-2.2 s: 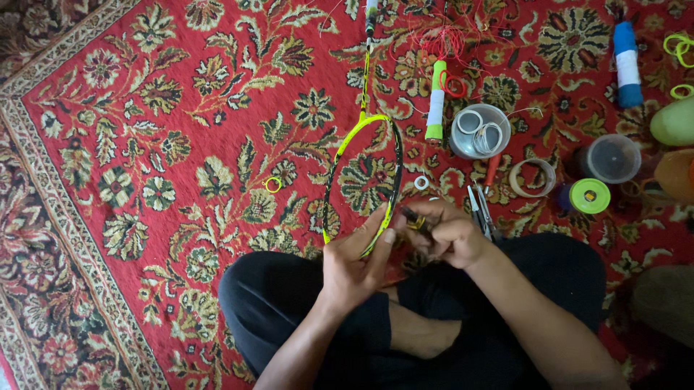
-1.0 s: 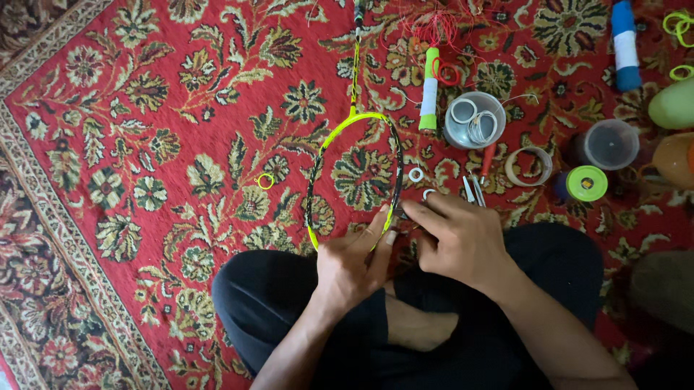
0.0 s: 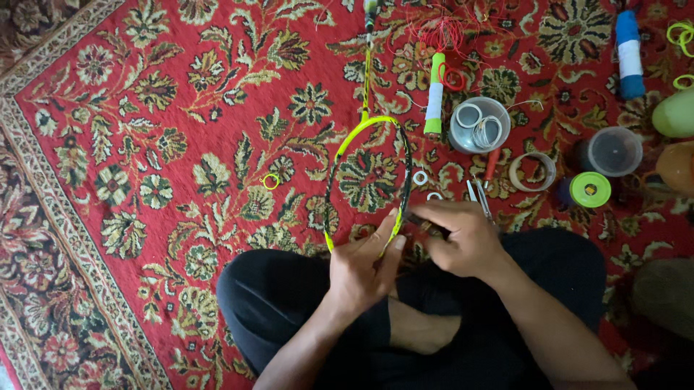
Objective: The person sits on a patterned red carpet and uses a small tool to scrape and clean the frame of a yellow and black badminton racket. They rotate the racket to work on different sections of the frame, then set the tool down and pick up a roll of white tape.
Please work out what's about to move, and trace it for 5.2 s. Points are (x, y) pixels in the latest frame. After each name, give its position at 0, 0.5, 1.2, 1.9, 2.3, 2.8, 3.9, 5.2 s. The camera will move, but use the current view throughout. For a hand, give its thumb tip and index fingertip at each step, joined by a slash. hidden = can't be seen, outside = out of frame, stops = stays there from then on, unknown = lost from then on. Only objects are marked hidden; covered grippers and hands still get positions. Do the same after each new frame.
yellow and black badminton racket: (365, 121) (380, 121) (374, 119) (384, 121) (384, 122) stops
left hand: (401, 243)/(401, 217) (399, 242)/(400, 214) (377, 239)/(382, 205) (390, 242)/(401, 213) (392, 245)/(402, 215) stops
right hand: (430, 236)/(404, 220) (436, 235)/(404, 207) (441, 239)/(422, 202) (435, 238)/(414, 207) (433, 239)/(413, 209) (432, 234)/(413, 220) (427, 237)/(409, 220) (439, 235)/(415, 202)

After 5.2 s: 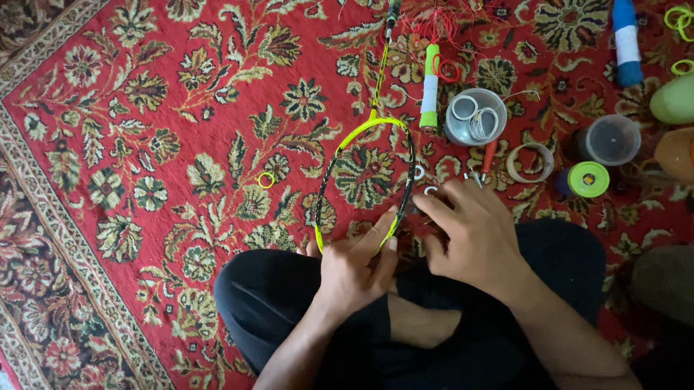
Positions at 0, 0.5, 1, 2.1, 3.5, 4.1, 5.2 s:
left hand: (390, 246)/(398, 213) (396, 247)/(403, 215) (394, 246)/(404, 212) (388, 240)/(398, 202) (386, 239)/(394, 201) (381, 239)/(388, 203) (388, 238)/(397, 203)
right hand: (436, 231)/(411, 199) (435, 231)/(410, 204) (438, 229)/(413, 214) (437, 232)/(408, 195) (428, 228)/(403, 201) (422, 235)/(395, 206) (436, 238)/(408, 197)

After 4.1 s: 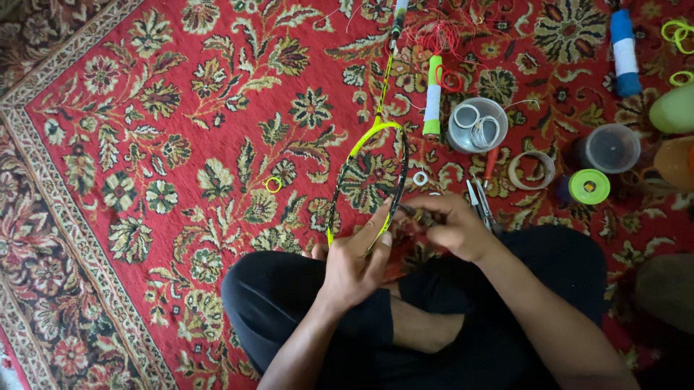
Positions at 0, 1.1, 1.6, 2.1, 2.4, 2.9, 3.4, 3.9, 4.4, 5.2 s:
left hand: (384, 241)/(391, 206) (392, 240)/(400, 206) (390, 239)/(398, 204) (387, 242)/(396, 205) (387, 241)/(395, 206) (387, 241)/(395, 204) (382, 241)/(392, 205) (393, 236)/(401, 196) (392, 238)/(403, 200) (397, 242)/(406, 209)
right hand: (424, 238)/(398, 210) (438, 241)/(411, 200) (427, 230)/(407, 206) (423, 239)/(406, 211) (422, 241)/(399, 220) (423, 230)/(408, 207) (425, 240)/(402, 215) (426, 227)/(402, 196) (433, 233)/(406, 203) (444, 231)/(417, 197)

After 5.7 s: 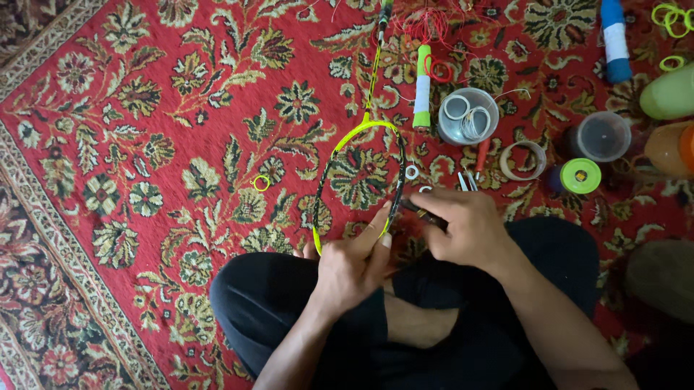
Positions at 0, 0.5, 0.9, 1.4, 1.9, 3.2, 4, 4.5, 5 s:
left hand: (384, 241)/(394, 207) (384, 240)/(390, 206) (382, 241)/(389, 199) (376, 238)/(384, 197) (385, 241)/(394, 201) (385, 242)/(392, 204) (382, 240)/(389, 202) (383, 239)/(392, 200) (378, 239)/(384, 193)
right hand: (432, 227)/(404, 200) (431, 222)/(403, 197) (433, 233)/(395, 216) (428, 235)/(396, 205) (425, 228)/(402, 198) (422, 222)/(397, 193) (415, 222)/(391, 197) (431, 232)/(400, 220) (428, 241)/(399, 224)

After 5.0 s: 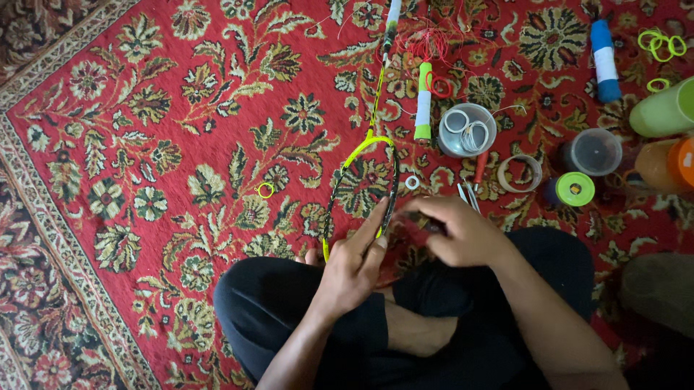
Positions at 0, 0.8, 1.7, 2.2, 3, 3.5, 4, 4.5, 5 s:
yellow and black badminton racket: (370, 140) (370, 139) (369, 141) (367, 141) (374, 142) (375, 144) (376, 146) (387, 145) (387, 146)
left hand: (382, 243)/(389, 199) (393, 240)/(400, 199) (388, 243)/(391, 204) (384, 243)/(390, 205) (381, 251)/(383, 205) (386, 253)/(391, 208) (390, 254)/(395, 211) stops
right hand: (431, 247)/(402, 230) (432, 229)/(407, 198) (431, 226)/(401, 196) (421, 225)/(396, 201) (424, 240)/(395, 230) (435, 228)/(413, 199) (432, 233)/(414, 201) (429, 230)/(402, 215) (435, 230)/(416, 201)

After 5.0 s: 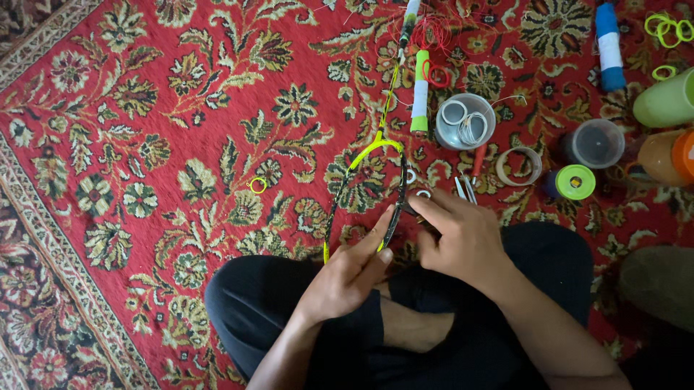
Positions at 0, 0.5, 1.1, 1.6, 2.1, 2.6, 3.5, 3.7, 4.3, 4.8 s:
yellow and black badminton racket: (380, 141) (377, 138) (375, 138) (387, 143) (376, 121) (375, 88) (376, 78) (375, 78) (348, 114) (365, 76)
small black and yellow scraping tool: (421, 219) (414, 210) (428, 206) (420, 188) (433, 180) (444, 161) (442, 162) (440, 161) (431, 156) (418, 167)
left hand: (388, 253)/(392, 206) (383, 249)/(386, 205) (375, 248)/(385, 205) (391, 255)/(401, 204) (395, 243)/(397, 229) (319, 199)/(307, 176) (318, 198)/(307, 169) (316, 198)/(309, 169) (338, 219)/(342, 194) (295, 183)/(333, 201)
right hand: (430, 228)/(411, 198) (432, 232)/(403, 222) (433, 213)/(415, 186) (407, 202)/(409, 207) (416, 186)/(419, 186) (426, 169)/(423, 159) (425, 165)/(419, 148) (424, 166)/(419, 148) (418, 171)/(414, 161) (402, 167)/(409, 154)

